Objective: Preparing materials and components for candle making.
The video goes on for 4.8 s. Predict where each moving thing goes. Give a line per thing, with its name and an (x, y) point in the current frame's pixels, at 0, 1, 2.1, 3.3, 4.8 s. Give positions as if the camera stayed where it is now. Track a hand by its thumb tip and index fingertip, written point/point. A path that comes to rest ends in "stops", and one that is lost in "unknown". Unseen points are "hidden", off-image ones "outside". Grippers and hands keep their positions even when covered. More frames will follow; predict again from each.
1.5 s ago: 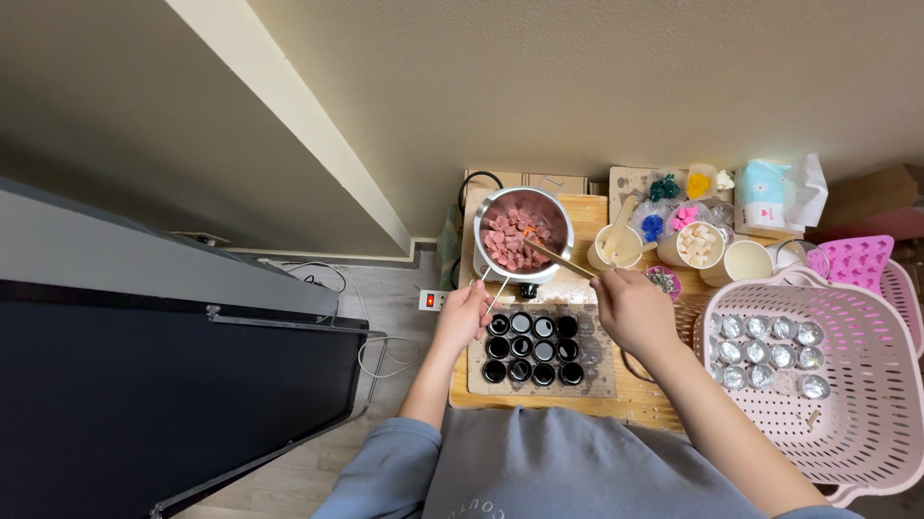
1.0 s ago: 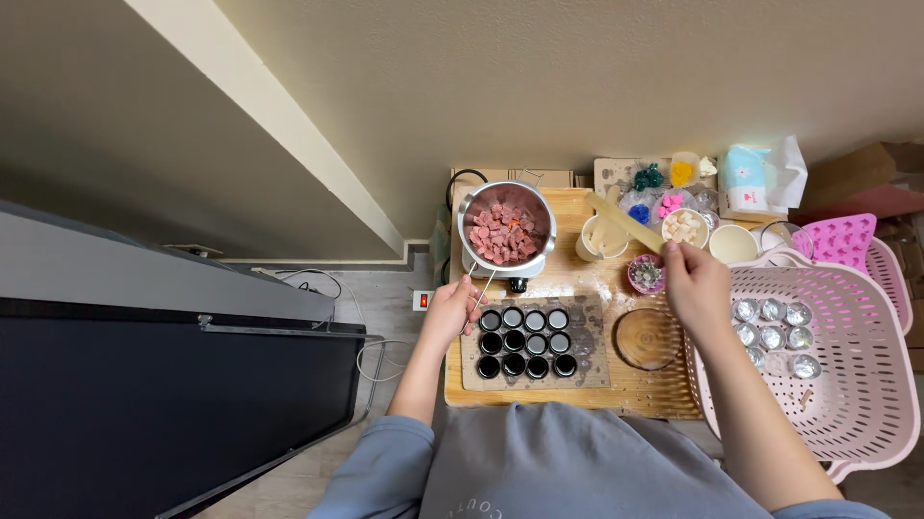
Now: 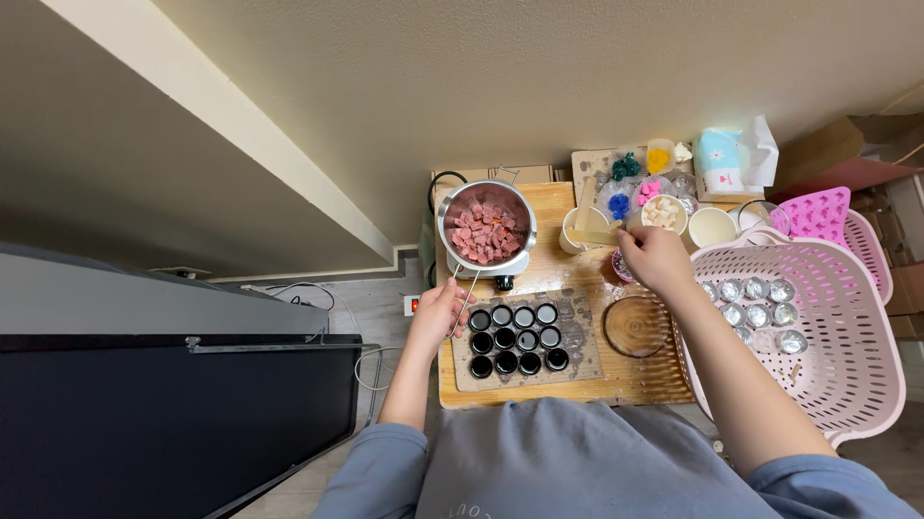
flat wooden stirring stick: (596, 238) (605, 216) stops
large pale pink basket of foil tins: (788, 340) (781, 323) (873, 462) (696, 444) (668, 399)
left hand: (451, 279)/(471, 301) (614, 300)/(593, 267) (749, 441)/(740, 417) (654, 416)/(652, 408) (717, 409)/(728, 391)
right hand: (619, 234)/(628, 246) (887, 369)/outside outside (691, 502)/(680, 500) (687, 467)/(679, 468)

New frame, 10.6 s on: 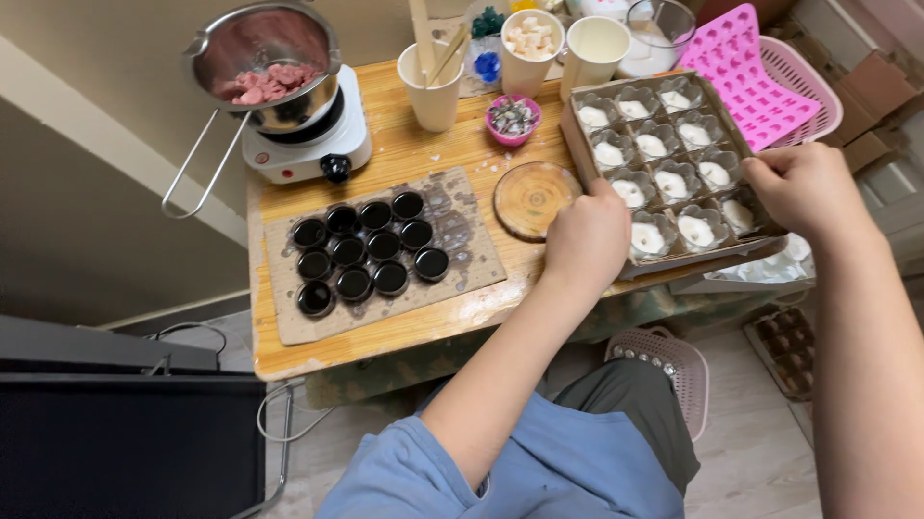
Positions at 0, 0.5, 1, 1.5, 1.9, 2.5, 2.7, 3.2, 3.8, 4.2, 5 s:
flat wooden stirring stick: (446, 56) (446, 56) (446, 56) (446, 56) (446, 56) (446, 56) (446, 56) (446, 56) (532, 73) outside (396, 131)
cardboard tray of white candles: (666, 167) (796, 172) stops
left hand: (614, 206)/(593, 207) (433, 333)/(404, 288) (280, 345)/(254, 334) (295, 341)/(249, 319) (298, 343)/(284, 319) (330, 300)/(302, 266) (379, 243)/(350, 201) (442, 93)/(405, 33) (284, 46)/(234, 1) (316, 185)/(271, 152) (384, 224)/(389, 243)
right hand: (749, 170)/(753, 175) (761, 208)/(754, 182) (500, 303)/(492, 272) (497, 309)/(490, 278) (498, 312)/(491, 278) (521, 302)/(509, 260) (562, 267)/(545, 222) (551, 36)/(555, 11) (561, 48)/(570, 51) outside (409, 109)/(423, 110)

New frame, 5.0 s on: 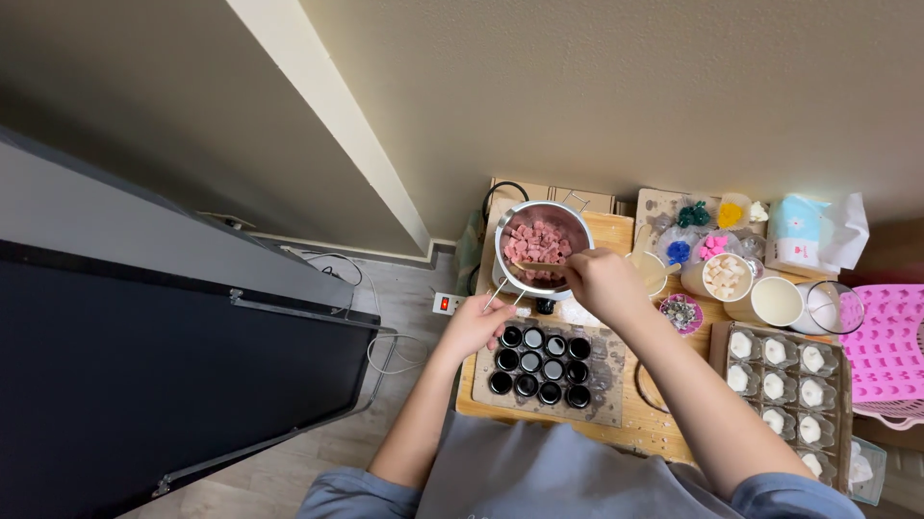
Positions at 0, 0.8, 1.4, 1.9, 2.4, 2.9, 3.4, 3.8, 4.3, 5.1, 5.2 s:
flat wooden stirring stick: (549, 267) (532, 263) (537, 254) (549, 264) (542, 262) (555, 253) (553, 257) (556, 262) (565, 255) (575, 248) (568, 264)
right hand: (566, 272)/(573, 272) (550, 268)/(557, 272) (547, 261)/(555, 267) (563, 263)/(571, 271) (559, 276)/(561, 271) (569, 264)/(574, 264) (570, 266)/(573, 264) (572, 270)/(579, 272) (583, 264)/(584, 260) (594, 264)/(596, 267) (579, 272)/(588, 279)

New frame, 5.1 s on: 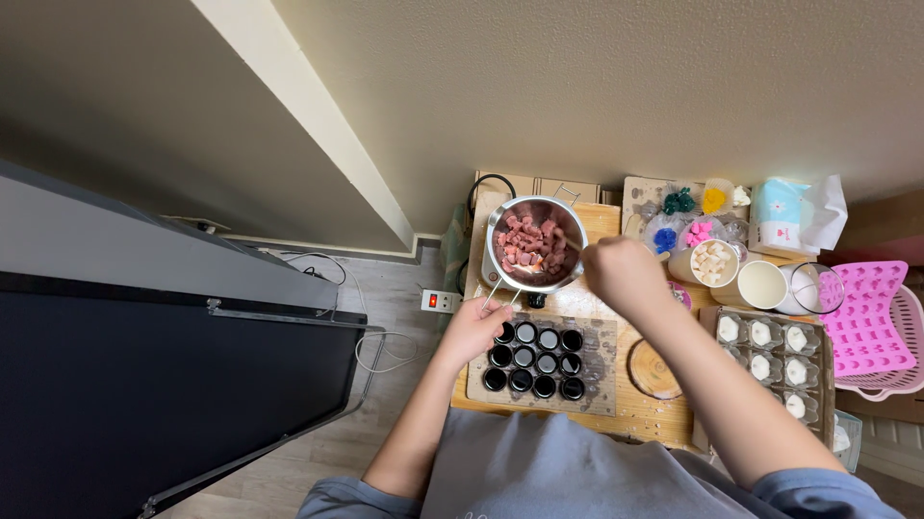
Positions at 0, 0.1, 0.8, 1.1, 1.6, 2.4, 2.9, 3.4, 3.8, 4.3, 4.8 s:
flat wooden stirring stick: (572, 244) (565, 260) (564, 242) (560, 245) (560, 255) (544, 264) (543, 263) (546, 250) (562, 257) (557, 254) (568, 258)
right hand: (592, 260)/(594, 263) (577, 269)/(587, 275) (591, 251)/(591, 250) (580, 259)/(574, 258) (574, 266)/(569, 264) (568, 268)/(572, 262) (558, 270)/(565, 275) (558, 256)/(563, 258) (587, 261)/(582, 254) (584, 264)/(577, 254) (594, 265)/(598, 265)

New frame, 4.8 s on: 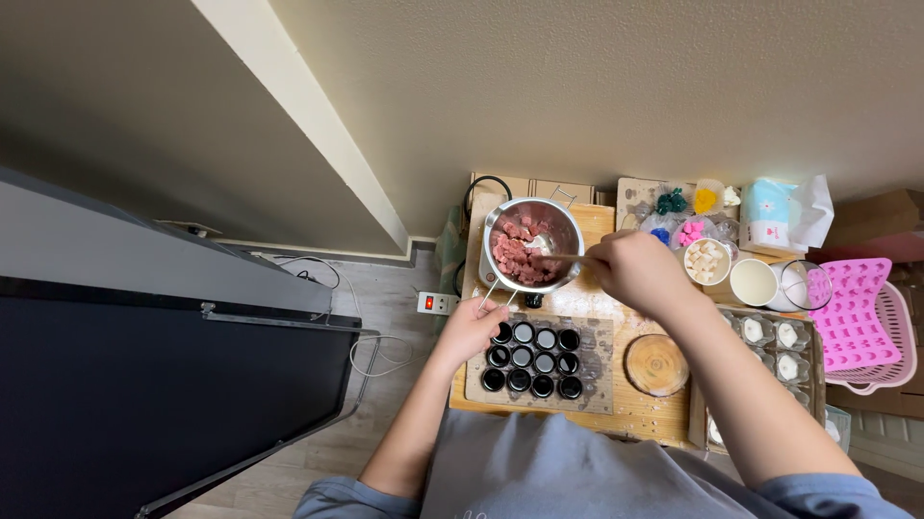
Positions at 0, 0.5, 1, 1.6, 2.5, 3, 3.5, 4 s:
flat wooden stirring stick: (564, 258) (570, 249) (554, 280) (565, 253) (569, 261) (582, 265) (662, 263) (640, 259)
left hand: (505, 309)/(501, 319) (506, 308)/(502, 319) (508, 310)/(503, 320) (509, 308)/(505, 318) (510, 306)/(506, 316) (510, 307)/(506, 317) (490, 295)/(481, 287) (516, 273)/(494, 247)
right hand: (590, 265)/(594, 265) (586, 263)/(586, 259) (576, 287)/(584, 284) (594, 272)/(599, 269) (604, 286)/(602, 271) (617, 290)/(620, 287) (699, 269)/(702, 273) (666, 268)/(673, 277)

